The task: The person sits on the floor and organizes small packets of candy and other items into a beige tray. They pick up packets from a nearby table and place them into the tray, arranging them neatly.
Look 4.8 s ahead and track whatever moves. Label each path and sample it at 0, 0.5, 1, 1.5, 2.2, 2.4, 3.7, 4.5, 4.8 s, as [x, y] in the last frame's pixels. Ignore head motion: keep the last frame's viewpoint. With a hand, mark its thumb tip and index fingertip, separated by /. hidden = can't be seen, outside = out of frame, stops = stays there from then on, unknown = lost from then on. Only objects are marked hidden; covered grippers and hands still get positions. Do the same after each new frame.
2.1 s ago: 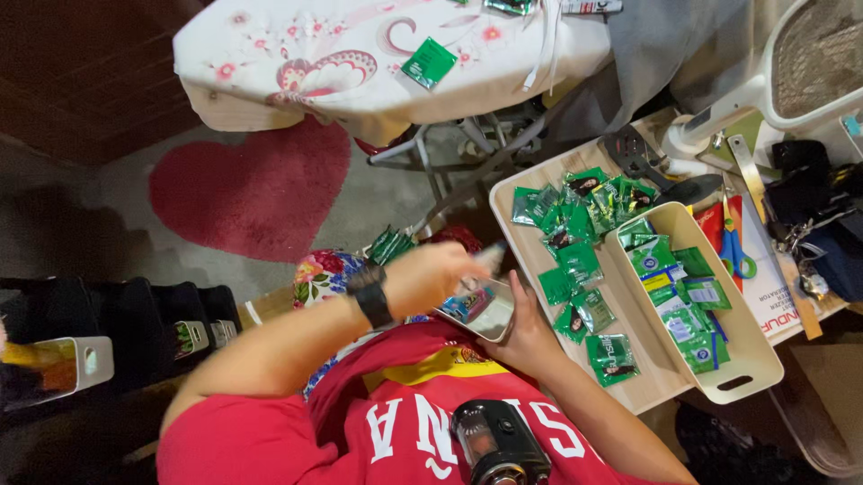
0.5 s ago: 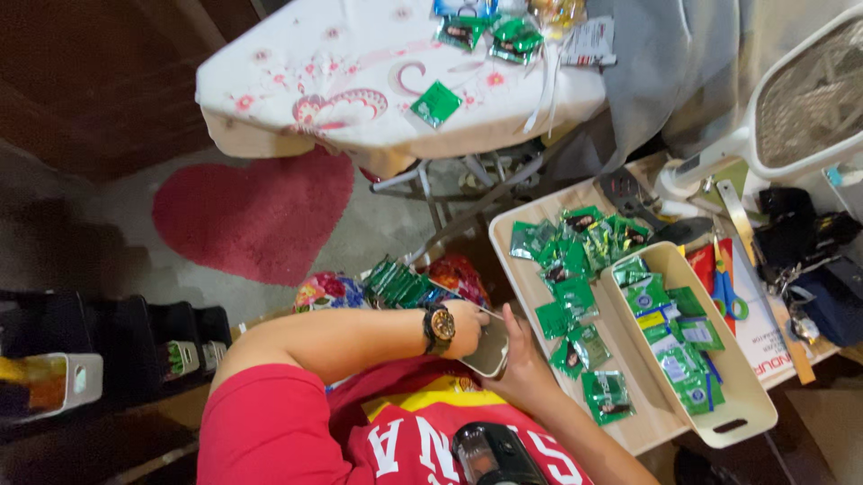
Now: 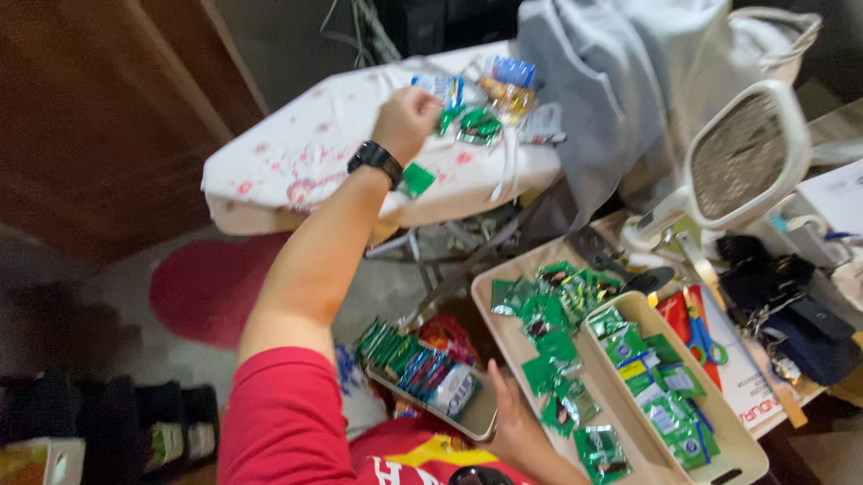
beige tray of green and blue sachets: [426, 383] [424, 369] [420, 359] [446, 394] [411, 375] [413, 374] [418, 378] [313, 218] [311, 155]
blue and white sachet: [442, 90] [426, 97] [403, 47] [457, 361] [470, 401] [456, 363] [378, 142] stops
left hand: [436, 108]/[434, 108] [419, 105]/[390, 94] [409, 46]/[391, 42] [456, 363]/[464, 357] [463, 407]/[458, 404] [483, 425]/[481, 418] [342, 347]/[376, 341] [234, 201]/[270, 190] [261, 115]/[263, 109]
right hand: [467, 446]/[496, 365] [474, 377]/[487, 333] [480, 395]/[487, 343] [469, 434]/[500, 354] [460, 438]/[492, 362] [457, 435]/[483, 365] [446, 433]/[465, 394] [382, 257]/[400, 180] [356, 214]/[368, 163]

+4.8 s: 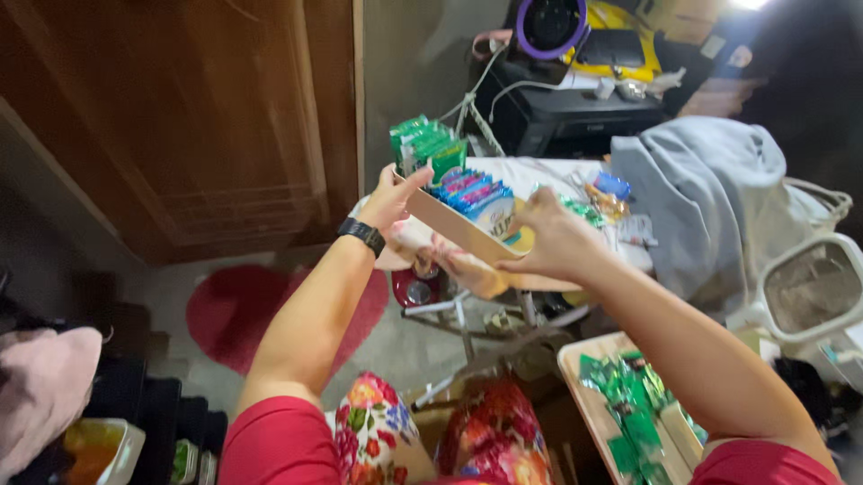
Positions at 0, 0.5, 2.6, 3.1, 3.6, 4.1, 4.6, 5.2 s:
beige tray of green and blue sachets: [458, 213] [454, 183] hidden hidden [401, 229] [471, 231] [479, 225] [492, 211]
beige tray of Wings packets: hidden hidden [208, 441] [255, 437] [321, 409] [451, 457] [474, 456] [474, 456]
lime green Wings packet: hidden hidden hidden hidden hidden [416, 457] [436, 456] [446, 441]
left hand: [424, 172]/[410, 165] [440, 174]/[408, 149] [228, 440]/[214, 449] [281, 477]/[279, 465] outside/[296, 459] [385, 447]/[407, 439] [426, 469]/[422, 459] [438, 445]/[432, 431]
right hand: [502, 270]/[513, 231] [485, 248]/[498, 217] unknown

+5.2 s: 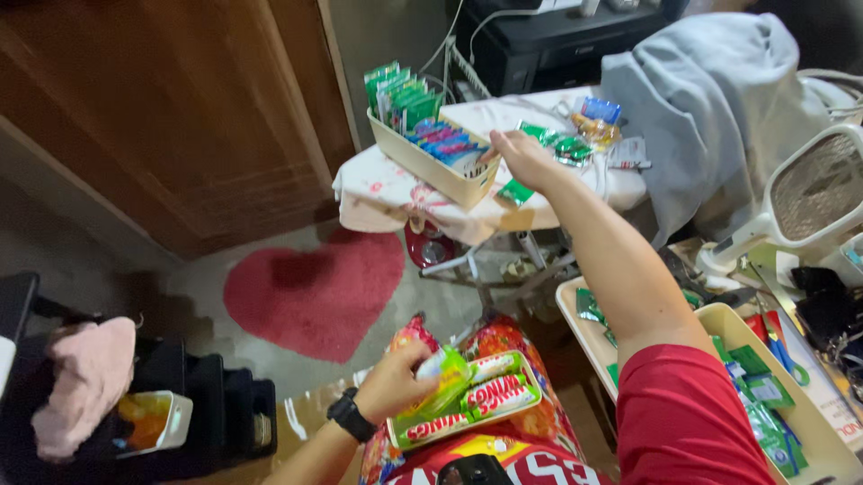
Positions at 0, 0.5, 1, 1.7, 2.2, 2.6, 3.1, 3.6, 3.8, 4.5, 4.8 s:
beige tray of green and blue sachets: [431, 148] [465, 181] [443, 170] stops
lime green Wings packet: [442, 376] [436, 144] [460, 143] [416, 84] [404, 108] [424, 98] [436, 119] [424, 107] [423, 116] [431, 125] [432, 124]
left hand: [434, 380]/[429, 369] [414, 154]/[392, 129] [442, 149]/[439, 120] [399, 97]/[400, 68] [397, 107]/[390, 86] [407, 105]/[413, 60] [426, 110]/[425, 107] [446, 128]/[447, 129] [449, 144]/[451, 145] [463, 148]/[460, 150] [450, 135]/[448, 138]
right hand: [495, 131]/[487, 161] [496, 129]/[482, 165] [506, 144]/[488, 153] [492, 165]/[488, 162] [466, 176]/[435, 132] [461, 184]/[426, 135] [467, 185]/[435, 140] [468, 185]/[451, 129] [471, 188]/[460, 127] [486, 188]/[463, 128] [484, 174]/[455, 118]

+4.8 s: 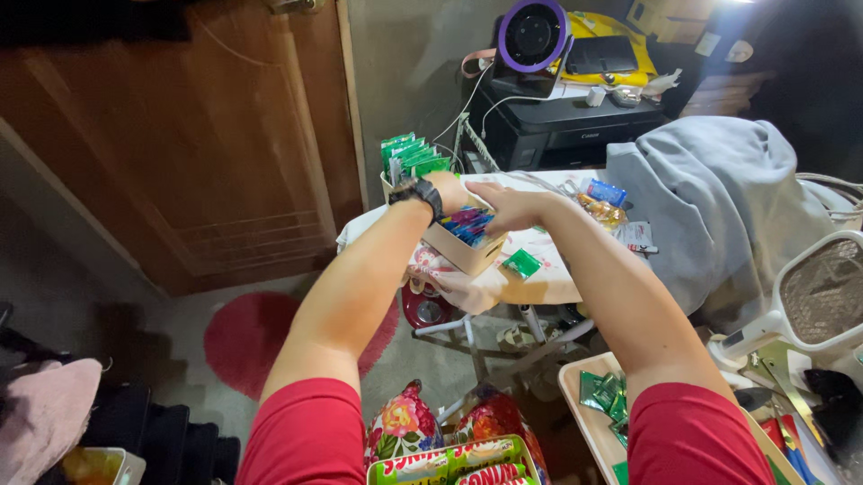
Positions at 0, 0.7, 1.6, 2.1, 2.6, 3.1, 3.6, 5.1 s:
lime green Wings packet: [411, 467] [411, 467] [411, 467] [411, 467] [423, 465] [433, 476] [418, 360] [442, 179]
left hand: [459, 195]/[456, 198] [434, 183]/[435, 176] [437, 184]/[435, 176] [426, 326]/[421, 323] [409, 478]/[409, 468] outside/[415, 468] [391, 383]/[399, 353] [426, 181]/[425, 154]
right hand: [489, 237]/[465, 181] [431, 208]/[438, 212] [414, 231]/[412, 222] [435, 211]/[446, 208] unknown

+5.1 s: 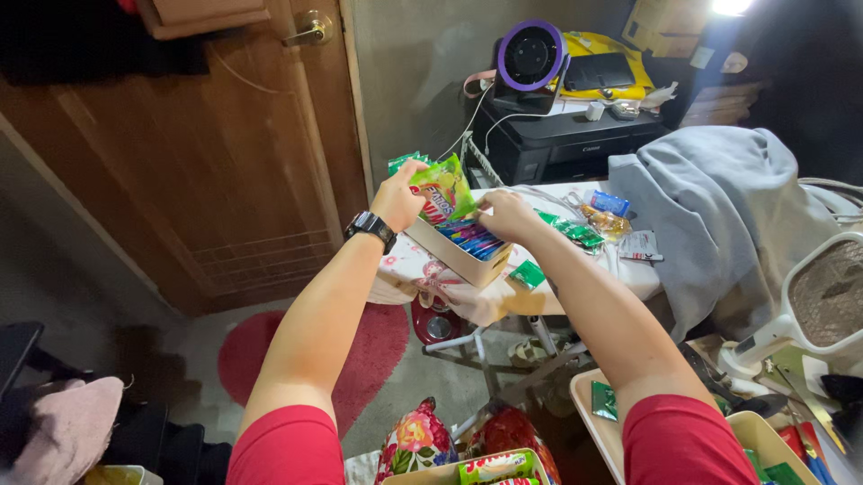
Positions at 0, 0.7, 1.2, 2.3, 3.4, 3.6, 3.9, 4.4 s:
lime green Wings packet: [442, 193] [452, 198] [455, 200] stops
left hand: [427, 194]/[425, 168] [436, 198]/[438, 184] [439, 205]/[443, 195] [470, 234]/[467, 228] [461, 228]/[461, 224] [463, 225]/[465, 227] [412, 189]/[415, 188] [421, 184]/[403, 157]
right hand: [478, 217]/[480, 210] [479, 217]/[474, 211] [477, 230]/[466, 222] [502, 241]/[497, 236] [494, 245]/[493, 238] [490, 237]/[486, 233] [484, 228]/[485, 196] [455, 248]/[468, 194]

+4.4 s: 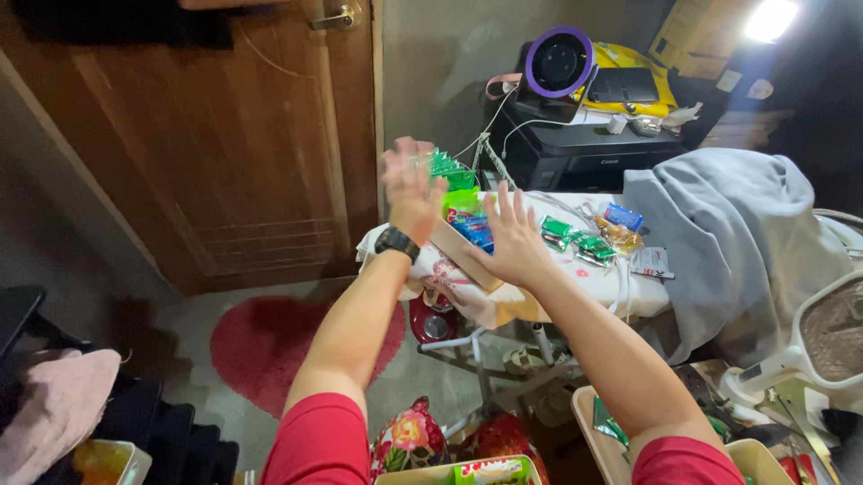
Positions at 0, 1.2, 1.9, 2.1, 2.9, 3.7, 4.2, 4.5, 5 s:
beige tray of green and blue sachets: [467, 232] [434, 243] [312, 355] [304, 360] [310, 379] [290, 391] [268, 409] [266, 413] [246, 411]
beige tray of Wings packets: [458, 473] [458, 473] [458, 473] [458, 473] [454, 476] [451, 404] [462, 373] stops
left hand: [440, 185]/[425, 156] [446, 256]/[447, 256] [395, 342]/[369, 310] [386, 356]/[356, 326] [324, 418]/[309, 385] [302, 432]/[291, 414] [285, 439]/[269, 432] [280, 435]/[269, 428] [233, 422]/[230, 417]
right hand: [469, 253]/[488, 200] [475, 261]/[526, 232] [403, 364]/[454, 329] [388, 386]/[437, 342] [446, 454]/[452, 438] [464, 397]/[448, 396] [475, 368]/[474, 370] [473, 367]/[465, 360] [472, 367]/[463, 361]

